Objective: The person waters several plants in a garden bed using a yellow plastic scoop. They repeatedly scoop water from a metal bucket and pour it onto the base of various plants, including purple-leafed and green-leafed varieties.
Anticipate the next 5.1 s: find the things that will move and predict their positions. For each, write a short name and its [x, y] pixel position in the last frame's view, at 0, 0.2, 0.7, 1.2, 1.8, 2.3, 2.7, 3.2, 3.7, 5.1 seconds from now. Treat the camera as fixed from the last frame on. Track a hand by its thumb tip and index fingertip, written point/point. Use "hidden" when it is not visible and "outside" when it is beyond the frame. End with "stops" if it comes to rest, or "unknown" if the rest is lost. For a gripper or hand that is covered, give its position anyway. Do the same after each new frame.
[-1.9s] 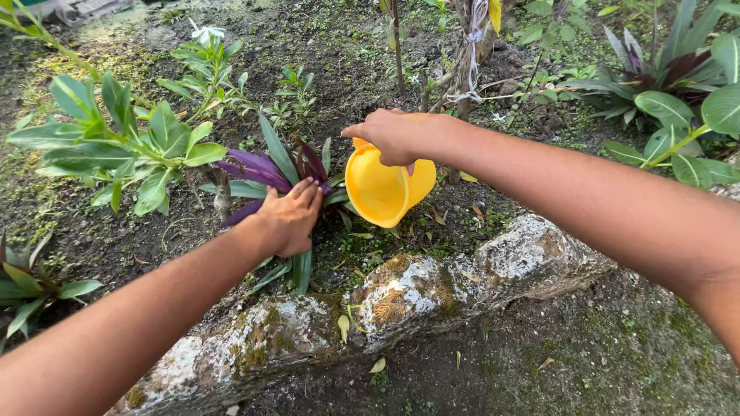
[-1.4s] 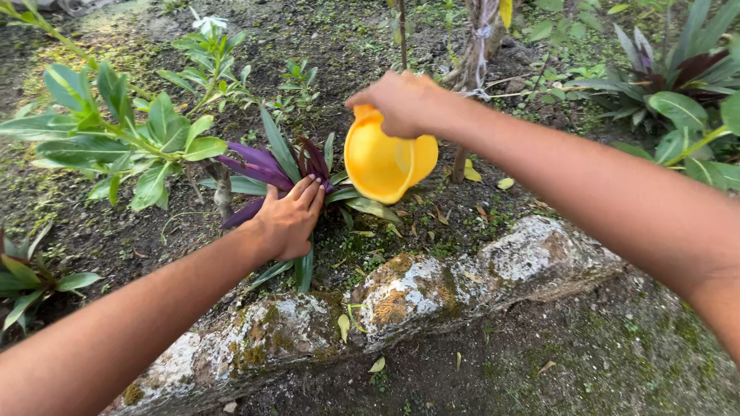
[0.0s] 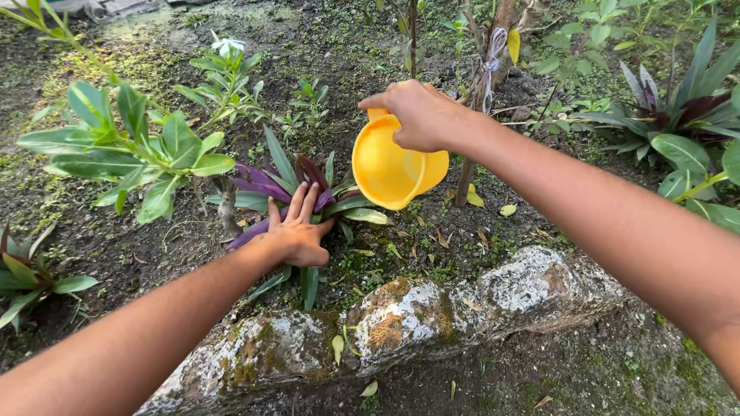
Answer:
yellow plastic scoop: [397, 162] [402, 164] [396, 165] [407, 163] [382, 179] [377, 187] [376, 195] [380, 199] [378, 199] [393, 184]
left hand: [319, 260]/[331, 220] [319, 258]/[332, 217] [319, 253]/[337, 216] [311, 252]/[335, 218] [313, 252]/[339, 215] [309, 244]/[346, 205] [311, 245]/[344, 211] [313, 238]/[347, 199] [299, 247]/[339, 214] [281, 217]/[310, 209]
right hand: [406, 132]/[364, 103] [413, 134]/[370, 106] [402, 135]/[361, 108] [417, 132]/[373, 106] [390, 148]/[351, 119] [387, 163]/[345, 126] [381, 169]/[335, 135] [391, 176]/[348, 144] [386, 173]/[342, 146] [406, 159]/[365, 132]

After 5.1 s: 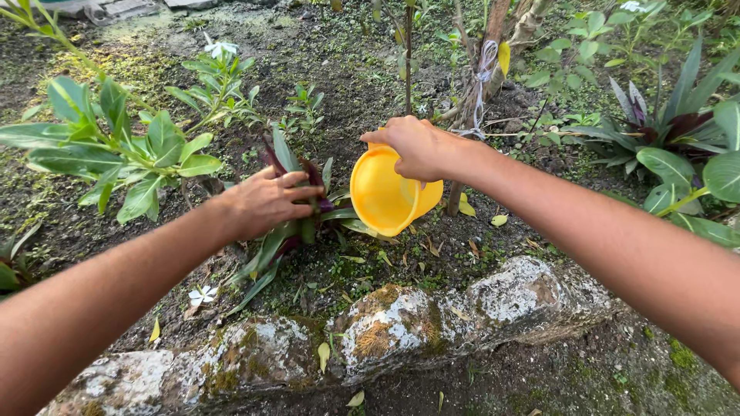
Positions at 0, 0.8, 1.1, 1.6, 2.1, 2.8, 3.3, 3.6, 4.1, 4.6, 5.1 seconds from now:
yellow plastic scoop: [392, 190] [395, 192] [394, 192] [392, 194] [393, 194] [389, 190] [394, 193] [394, 192] [378, 183] [372, 180] [375, 174]
left hand: [279, 220]/[309, 212] [287, 224]/[315, 218] [292, 239]/[319, 233] [278, 256]/[296, 246] [285, 260]/[296, 253] [281, 265]/[298, 253] [291, 265]/[320, 235] [291, 254]/[330, 224] [268, 242]/[312, 221] [259, 235]/[307, 209] [285, 247]/[332, 213]
right hand: [405, 165]/[365, 137] [405, 169]/[366, 141] [407, 168]/[368, 141] [405, 169]/[367, 142] [404, 168]/[362, 143] [401, 164]/[359, 138] [408, 166]/[368, 142] [406, 167]/[364, 139] [391, 153]/[342, 136] [386, 152]/[336, 134] [392, 147]/[343, 132]

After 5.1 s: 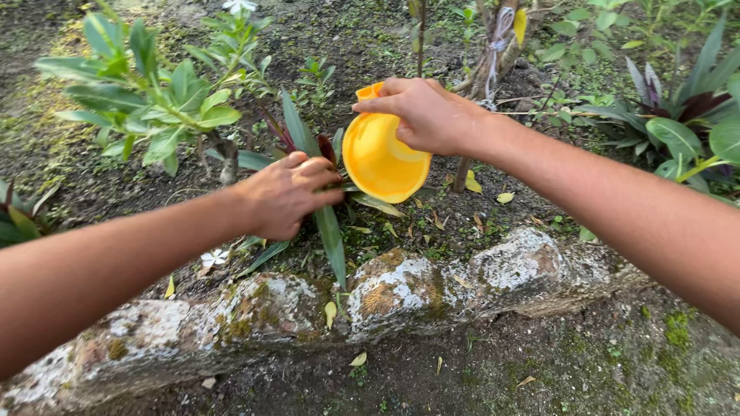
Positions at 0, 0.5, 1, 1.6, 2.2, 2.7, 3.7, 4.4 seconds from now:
yellow plastic scoop: [386, 149] [388, 152] [383, 158] [386, 146] [406, 144] [396, 165] [406, 180] [397, 146]
left hand: [294, 220]/[341, 188] [328, 196]/[310, 175] [348, 211]/[319, 172] [302, 206]/[316, 185] [290, 214]/[319, 182] [294, 222]/[322, 182] [289, 231]/[328, 182] [285, 231]/[326, 179]
right hand: [404, 122]/[356, 105] [408, 125]/[360, 108] [401, 131]/[356, 113] [407, 123]/[366, 86] [427, 120]/[386, 90] [415, 140]/[368, 116] [403, 170]/[371, 153] [403, 130]/[368, 111]

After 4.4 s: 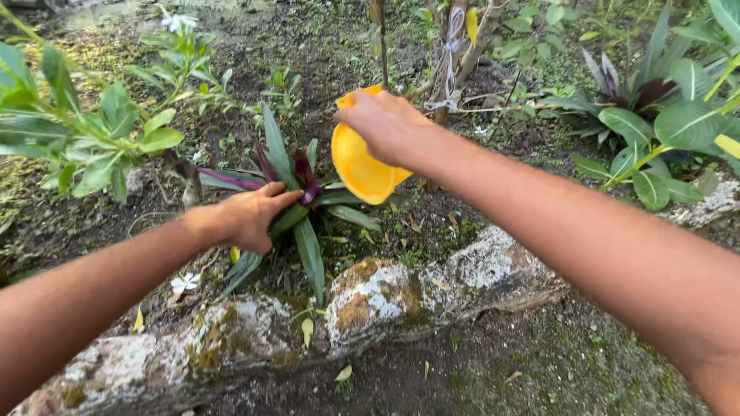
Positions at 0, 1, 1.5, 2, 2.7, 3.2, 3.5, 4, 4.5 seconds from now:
yellow plastic scoop: [370, 153] [380, 142] [383, 153] [384, 154] [379, 166] [370, 166] [368, 164] [373, 162] [375, 162]
left hand: [262, 245]/[302, 189] [251, 235]/[300, 188] [271, 223]/[299, 190] [275, 219]/[290, 194] [266, 227]/[286, 179] [281, 234]/[290, 177] [296, 224]/[293, 184] [284, 213]/[294, 196] [264, 228]/[304, 200]
right hand: [375, 137]/[338, 119] [382, 125]/[345, 103] [390, 131]/[353, 114] [390, 130]/[352, 113] [379, 147]/[342, 137] [374, 145]/[336, 133] [374, 145]/[336, 131] [379, 141]/[341, 128] [377, 142]/[341, 127]

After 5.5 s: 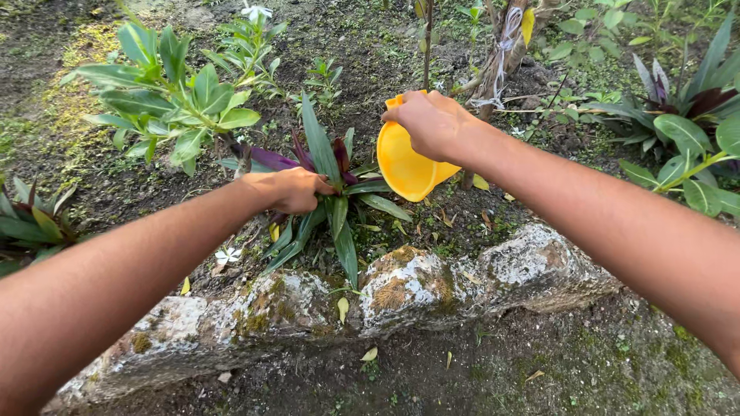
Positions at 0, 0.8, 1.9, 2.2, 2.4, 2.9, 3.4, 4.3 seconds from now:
yellow plastic scoop: [414, 153] [415, 160] [413, 152] [420, 134] [422, 132] [421, 134] [418, 140] [418, 143]
left hand: [305, 202]/[334, 189] [296, 208]/[329, 176] [312, 204]/[329, 166] [324, 200]/[339, 176] [321, 199]/[316, 171] [323, 194]/[319, 179] [324, 219]/[322, 176] [348, 203]/[325, 178]
right hand: [422, 134]/[387, 119] [418, 139]/[386, 127] [416, 133]/[388, 120] [417, 126]/[392, 100] [415, 118]/[393, 96] [411, 119]/[388, 98] [411, 131]/[384, 107] [383, 141]/[382, 136]

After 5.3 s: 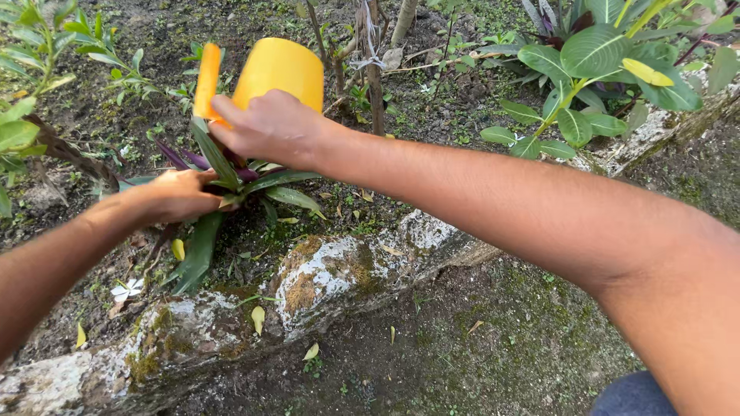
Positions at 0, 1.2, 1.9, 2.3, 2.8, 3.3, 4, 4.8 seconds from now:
yellow plastic scoop: [275, 88] [312, 83] [317, 90] [321, 88] [318, 95] [315, 102] [311, 108] [267, 62]
left hand: [229, 204]/[232, 182] [223, 180]/[235, 126] [214, 178]/[210, 172] [228, 194]/[214, 182] [215, 178]/[212, 175] [252, 203]/[216, 151] [242, 191]/[220, 181] [237, 188]/[221, 172]
right hand: [241, 133]/[229, 122] [273, 106]/[264, 93] [289, 84]/[275, 71] [297, 86]/[280, 72] [293, 93]/[271, 78] [290, 97]/[271, 85] [284, 106]/[260, 95] [295, 37]/outside

